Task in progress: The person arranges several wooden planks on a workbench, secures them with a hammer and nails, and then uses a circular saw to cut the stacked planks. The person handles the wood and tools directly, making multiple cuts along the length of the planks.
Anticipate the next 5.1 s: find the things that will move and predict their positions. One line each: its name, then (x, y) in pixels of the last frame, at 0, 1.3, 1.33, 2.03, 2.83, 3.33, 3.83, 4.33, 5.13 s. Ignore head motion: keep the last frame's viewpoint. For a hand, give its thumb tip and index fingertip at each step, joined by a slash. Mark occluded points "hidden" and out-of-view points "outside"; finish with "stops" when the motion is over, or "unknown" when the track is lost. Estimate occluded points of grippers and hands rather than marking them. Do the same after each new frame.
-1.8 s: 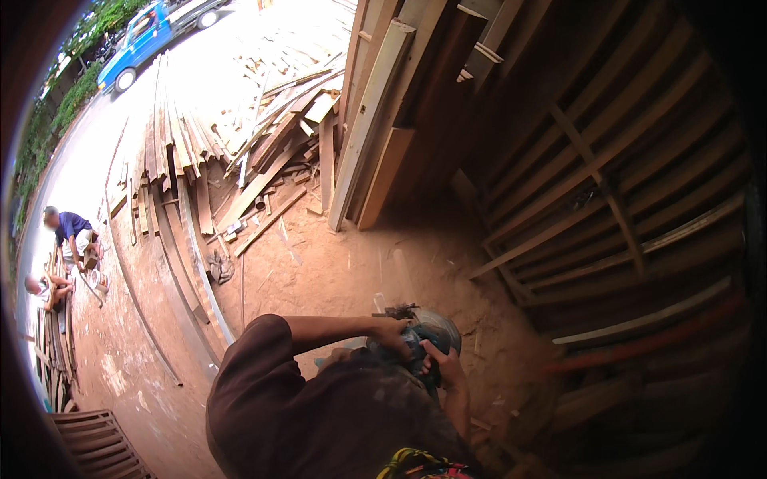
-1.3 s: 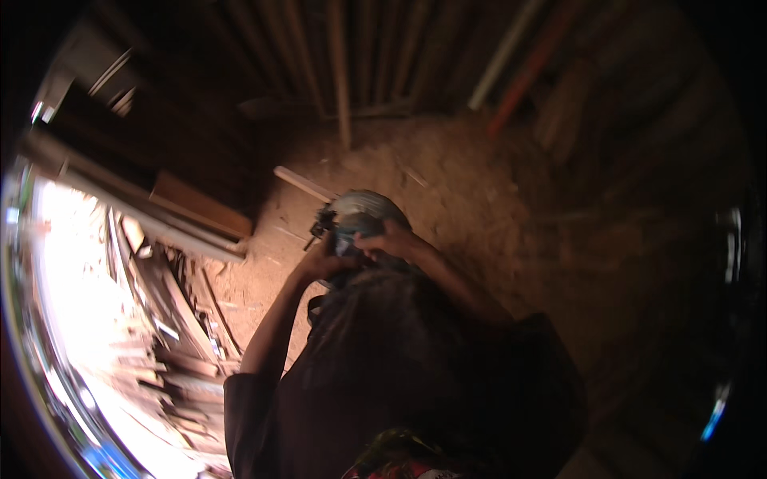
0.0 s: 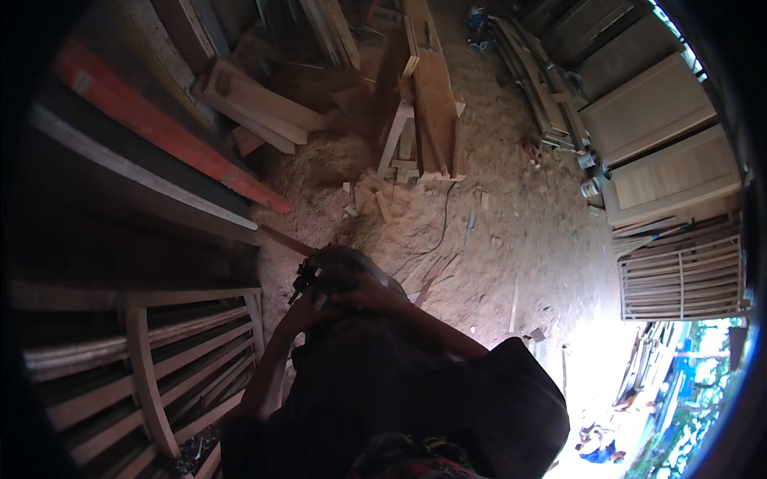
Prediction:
circular saw with wooden guide fence: (340, 278) (370, 133) (371, 131) (341, 61) (339, 45) (353, 39) (418, 51) (423, 82) (402, 63)
left hand: (339, 314)/(321, 283) (359, 159)/(349, 142) (357, 156)/(348, 139) (302, 55)/(306, 57) (359, 46)/(375, 49) (379, 39)/(394, 43) (306, 61)/(308, 67) (283, 82)/(285, 84) (432, 60)/(439, 63)
right hand: (334, 300)/(331, 283) (360, 143)/(363, 135) (357, 138)/(362, 132) (312, 72)/(319, 67) (308, 48)/(313, 46) (317, 43)/(322, 41) (391, 47)/(405, 56) (409, 76)/(417, 88) (375, 67)/(384, 71)

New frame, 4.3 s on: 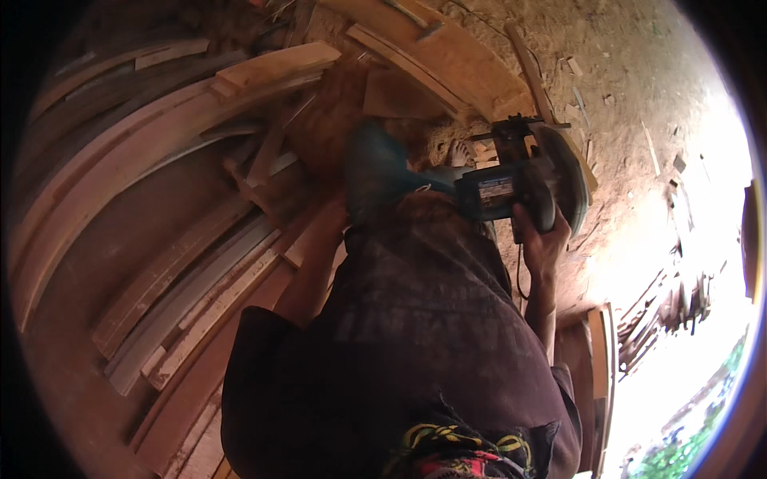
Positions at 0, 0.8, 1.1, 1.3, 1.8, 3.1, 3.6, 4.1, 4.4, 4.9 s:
circular saw with wooden guide fence: (530, 182) (484, 172) (462, 156) (463, 156) (476, 157) (464, 155) stops
left hand: (349, 205)/(348, 199) (518, 145)/(526, 134) (531, 194)/(535, 174) (531, 187)/(526, 172) (457, 100)/(435, 84) (445, 87)/(433, 100) stops
right hand: (517, 205)/(529, 193) (460, 198)/(466, 180) (461, 205)/(460, 173) (459, 205)/(460, 176) (465, 210)/(460, 183) stops

